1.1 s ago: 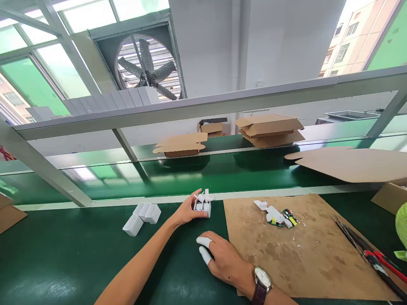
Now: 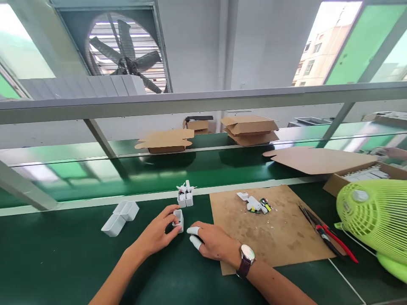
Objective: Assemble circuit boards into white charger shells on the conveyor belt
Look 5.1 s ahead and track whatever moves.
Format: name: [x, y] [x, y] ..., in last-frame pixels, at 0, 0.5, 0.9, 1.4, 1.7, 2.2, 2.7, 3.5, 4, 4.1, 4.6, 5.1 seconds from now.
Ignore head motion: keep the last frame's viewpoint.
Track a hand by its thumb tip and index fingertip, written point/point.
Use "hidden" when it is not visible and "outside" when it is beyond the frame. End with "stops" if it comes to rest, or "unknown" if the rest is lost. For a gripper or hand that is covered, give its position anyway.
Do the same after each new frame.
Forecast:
white charger shell: [179, 220] [179, 223] [178, 221] [177, 222] [176, 223] [177, 224] [178, 226] [175, 224] [175, 221] [175, 221] [175, 221] [179, 229]
circuit board with white plug cap: [254, 207] [253, 206] [244, 209] [247, 218] [246, 218] [246, 218] [238, 219] [192, 244] [191, 238] [193, 238] [191, 236] [196, 222]
left hand: [175, 223]/[174, 226] [179, 229]/[181, 228] [179, 231]/[182, 227] [178, 232]/[180, 229] [178, 232]/[181, 228] [178, 234]/[182, 228] [179, 237]/[181, 230] [177, 233]/[179, 226] [176, 230]/[176, 210] [177, 230]/[176, 211] [175, 231]/[173, 205] [184, 243]/[179, 212]
right hand: [194, 236]/[186, 233] [259, 206]/[253, 205] [240, 194]/[237, 186] [243, 216]/[242, 213] [232, 214]/[230, 209] [248, 212]/[242, 214] [236, 215]/[232, 212] [191, 258]/[190, 231] [204, 248]/[186, 229] [200, 250]/[188, 227] [205, 237]/[188, 229] [206, 228]/[195, 215]

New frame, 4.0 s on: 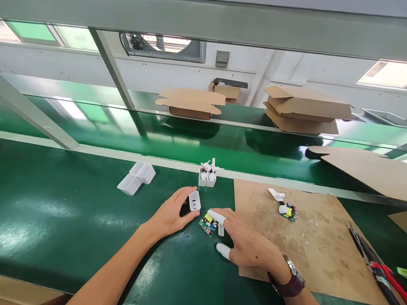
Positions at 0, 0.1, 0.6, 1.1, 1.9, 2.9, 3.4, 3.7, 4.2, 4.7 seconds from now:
white charger shell: [195, 201] [195, 201] [195, 202] [198, 212] [197, 207] [197, 208] [198, 209] [198, 209] [209, 215] [206, 213]
circuit board with white plug cap: [209, 223] [210, 223] [211, 223] [219, 209] [208, 215] stops
left hand: [194, 210]/[196, 189] [194, 210]/[197, 190] [193, 211]/[194, 183] [201, 227]/[199, 191] [198, 212]/[199, 187] [198, 213]/[203, 191] [200, 214]/[204, 191] [201, 215]/[204, 191] [202, 220]/[206, 192] [207, 225]/[199, 185]
right hand: [222, 240]/[205, 214] [217, 239]/[207, 211] [225, 228]/[208, 214] [227, 217]/[216, 199] [218, 222]/[211, 206] [219, 224]/[211, 203] [219, 223]/[212, 203] [219, 224]/[212, 202] [222, 214]/[214, 203] [216, 219]/[207, 207]

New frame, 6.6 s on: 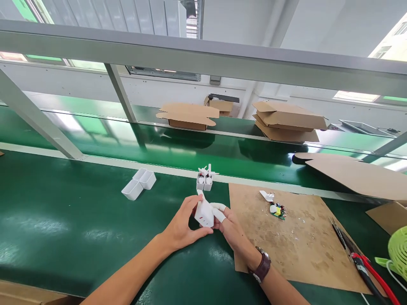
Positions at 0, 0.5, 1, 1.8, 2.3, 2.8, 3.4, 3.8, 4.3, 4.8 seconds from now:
white charger shell: [204, 214] [205, 214] [187, 193] [191, 182] stops
white charger shell: [132, 190] [132, 190] [132, 190] [149, 179] [177, 198] [195, 203] [200, 208] [200, 205] [185, 205] [185, 203]
circuit board with white plug cap: [277, 211] [277, 211] [277, 211] [277, 211] [277, 211] [274, 211] [270, 210] [276, 212] [211, 228] [211, 232]
left hand: [208, 227]/[203, 197] [210, 231]/[203, 199] [190, 198]/[181, 180] [157, 182]/[149, 169] [180, 198]/[183, 183] [199, 213]/[200, 190] [203, 231]/[205, 197] [204, 227]/[210, 203] [189, 203]/[193, 194] [195, 204]/[188, 184]
right hand: [211, 208]/[206, 206] [210, 208]/[202, 207] [206, 223]/[200, 215] [203, 232]/[193, 227] [203, 230]/[197, 219] unknown

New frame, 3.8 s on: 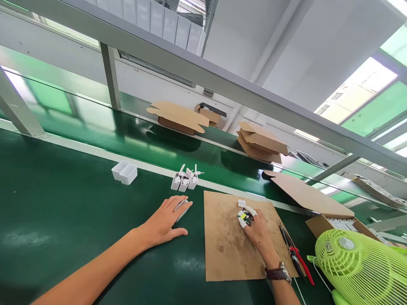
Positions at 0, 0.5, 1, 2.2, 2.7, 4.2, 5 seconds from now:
white charger shell: [181, 206] [167, 204] [163, 202] [168, 202] [168, 201] [165, 202] [172, 210]
circuit board with white plug cap: [245, 218] [189, 229] [189, 233] [189, 233] [189, 233] [189, 233] [192, 211]
left hand: [183, 227]/[192, 204] [173, 202]/[177, 194] [178, 204]/[173, 184] [178, 200]/[175, 187] [178, 201]/[177, 188] [173, 198]/[176, 191] [177, 224]/[181, 196]
right hand: [242, 217]/[242, 208] [195, 224]/[193, 211] [188, 188]/[199, 169] [208, 214]/[208, 200] [210, 214]/[210, 200] [195, 229]/[184, 207] [200, 217]/[196, 202]

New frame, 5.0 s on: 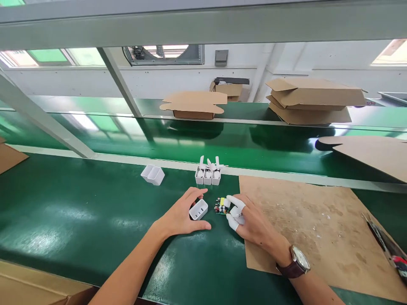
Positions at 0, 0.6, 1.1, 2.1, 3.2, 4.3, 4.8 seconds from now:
white charger shell: [198, 209] [201, 209] [209, 211] [208, 205] [210, 206] [211, 207] [216, 212]
left hand: [208, 222]/[207, 191] [208, 215]/[211, 199] [207, 215]/[216, 203] [205, 209]/[211, 190] [205, 210]/[213, 191] [208, 211]/[214, 192] [210, 220]/[215, 192]
right hand: [233, 212]/[225, 197] [233, 212]/[224, 196] [235, 209]/[227, 192] [230, 219]/[225, 203] [231, 218]/[225, 201] [229, 218]/[225, 200] [226, 219]/[219, 204]

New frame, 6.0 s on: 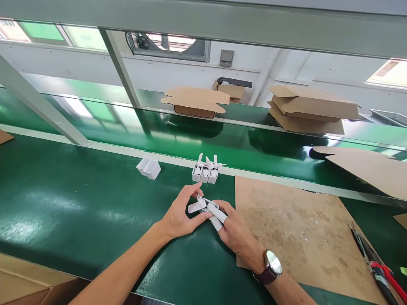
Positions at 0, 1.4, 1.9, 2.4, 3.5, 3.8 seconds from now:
white charger shell: [211, 208] [214, 208] [203, 205] [181, 172] [190, 172] [190, 172]
white charger shell: [153, 169] [153, 169] [153, 169] [153, 169] [168, 183] [163, 182]
left hand: [207, 212]/[202, 183] [211, 216]/[210, 193] [207, 210]/[206, 186] [182, 175]/[175, 162] [170, 185]/[166, 176] [172, 182]/[162, 175]
right hand: [216, 217]/[207, 204] [219, 204]/[208, 201] [216, 211]/[211, 203] [212, 219]/[202, 210] [212, 221]/[202, 213] [209, 222]/[203, 212]

